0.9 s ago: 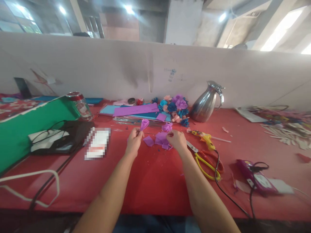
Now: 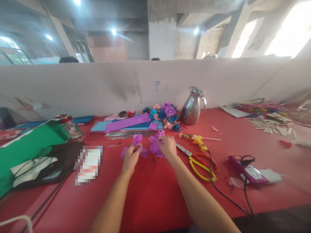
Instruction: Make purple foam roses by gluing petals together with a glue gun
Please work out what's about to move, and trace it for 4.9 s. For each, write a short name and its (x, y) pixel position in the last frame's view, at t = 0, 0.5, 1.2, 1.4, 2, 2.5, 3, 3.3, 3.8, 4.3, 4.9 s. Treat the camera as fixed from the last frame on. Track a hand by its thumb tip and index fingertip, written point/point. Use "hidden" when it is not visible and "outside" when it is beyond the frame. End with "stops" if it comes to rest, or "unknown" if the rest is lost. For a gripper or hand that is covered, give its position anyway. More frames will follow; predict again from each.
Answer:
purple foam rose on a stem: (138, 139) (141, 136) (133, 140) (131, 139) (147, 148) (142, 154) (153, 150) stops
yellow glue gun: (197, 140) (197, 140) (197, 140) (197, 140) (197, 139) (201, 131) (197, 155) (182, 170) (178, 172) (181, 168) (183, 169)
purple foam petal: (155, 142) (153, 135) (145, 147) (144, 148) (155, 167) (154, 170) stops
left hand: (142, 146)/(142, 146) (152, 144)/(150, 142) (144, 145)/(143, 146) (143, 145)/(142, 146) (152, 161)/(148, 160) (152, 165)/(150, 165) (153, 166)/(152, 166) stops
right hand: (159, 140)/(158, 141) (151, 140)/(153, 141) (146, 145)/(148, 146) (145, 146)/(147, 146) (200, 144)/(202, 143) (200, 139)/(197, 137) (192, 162)/(192, 169) (177, 182)/(178, 182) (176, 183)/(181, 186) (177, 179)/(186, 183) (179, 179)/(188, 185)

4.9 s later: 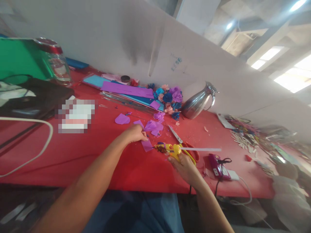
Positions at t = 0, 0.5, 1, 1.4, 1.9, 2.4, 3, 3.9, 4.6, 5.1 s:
purple foam rose on a stem: (150, 126) (150, 127) (150, 126) (150, 126) (150, 124) (150, 114) (155, 113) (151, 115) (149, 115) (149, 115)
yellow glue gun: (173, 150) (172, 151) (172, 149) (189, 134) (187, 130) stops
purple foam petal: (147, 145) (147, 144) (146, 144) (146, 145) (148, 137) (154, 125) (163, 117) stops
left hand: (145, 141)/(144, 141) (145, 141)/(144, 141) (145, 141)/(144, 141) (145, 140)/(144, 140) (146, 131)/(144, 133) (150, 123)/(147, 123) (153, 121)/(149, 120) (155, 123)/(151, 123) (156, 123)/(155, 120) (157, 123)/(155, 121)
right hand: (169, 157)/(174, 164) (166, 157)/(170, 163) (167, 157)/(171, 164) (185, 136)/(184, 146) (167, 128)/(165, 126) (157, 124)/(155, 129) (167, 116)/(164, 121) (165, 116)/(158, 121) (166, 116)/(157, 119) (166, 117)/(158, 122)

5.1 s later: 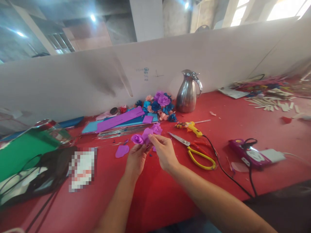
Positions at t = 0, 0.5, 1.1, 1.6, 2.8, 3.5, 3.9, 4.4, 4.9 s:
purple foam rose on a stem: (138, 140) (139, 140) (141, 138) (145, 139) (143, 138) (145, 139) (143, 138) (140, 137) (145, 141)
right hand: (150, 136)/(147, 144) (148, 137)/(144, 144) (150, 144)/(142, 139) (150, 142)/(143, 139) (144, 147)/(142, 144) (142, 148)/(140, 144) (142, 148)/(140, 144) (143, 146)/(142, 143) (141, 149)/(140, 148)

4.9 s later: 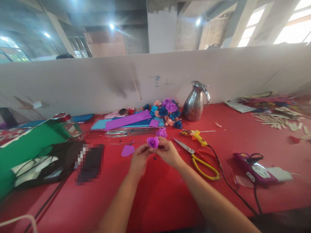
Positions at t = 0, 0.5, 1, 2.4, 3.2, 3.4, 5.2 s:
purple foam rose on a stem: (153, 142) (153, 144) (151, 135) (122, 133) (142, 133) (143, 134) (155, 149)
purple foam petal: hidden hidden hidden hidden (162, 147) (159, 140) (162, 167)
left hand: (155, 149)/(154, 144) (156, 150)/(155, 146) (152, 146)/(152, 143) (128, 140)/(125, 143) (145, 143)/(142, 145) (147, 145)/(143, 145) (156, 159)/(153, 157)
right hand: (149, 149)/(148, 148) (149, 150)/(149, 149) (152, 145)/(153, 143) (150, 155)/(148, 153) (168, 145)/(165, 145) (161, 141)/(162, 141) (199, 138)/(200, 139)

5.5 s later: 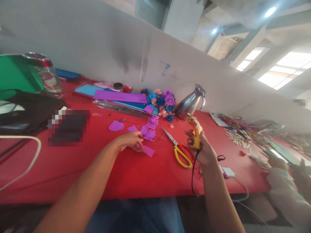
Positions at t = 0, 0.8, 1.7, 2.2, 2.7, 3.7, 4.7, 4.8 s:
purple foam rose on a stem: (145, 131) (145, 130) (144, 131) (144, 130) (145, 131) (144, 114) stops
yellow glue gun: (197, 133) (173, 151) (173, 147) (176, 145) (184, 141) (188, 135) stops
purple foam petal: (148, 151) (150, 149) (150, 149) (150, 150) (150, 150) (148, 149) (158, 121) (158, 121)
left hand: (144, 142)/(144, 139) (148, 141)/(146, 138) (149, 143)/(146, 141) (151, 143)/(146, 141) (150, 143)/(146, 141) (141, 124)/(139, 123) (143, 125)/(142, 123) (143, 125)/(143, 124)
right hand: (198, 132)/(192, 132) (172, 158)/(171, 155) (173, 152)/(173, 149) (174, 150)/(175, 150) (181, 146)/(181, 147) (149, 147)/(148, 148) (161, 120)/(159, 121) (160, 120)/(159, 122)

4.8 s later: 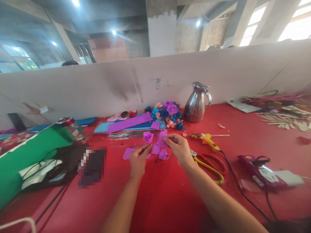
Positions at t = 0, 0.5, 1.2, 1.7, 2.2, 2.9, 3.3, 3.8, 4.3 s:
purple foam rose on a stem: (148, 137) (146, 139) (150, 142) (151, 142) (152, 142) (149, 140) (150, 141) (152, 141) (147, 139)
purple foam petal: (162, 139) (162, 138) (162, 138) (160, 138) (160, 138) (154, 139) (156, 140) (157, 140) (149, 139)
right hand: (164, 138)/(164, 139) (166, 137)/(166, 139) (165, 139)/(165, 141) (163, 140)/(164, 142) (161, 142)/(162, 144) (157, 146)/(154, 144) (156, 147)/(154, 142) (157, 148)/(153, 141) (157, 145)/(155, 143)

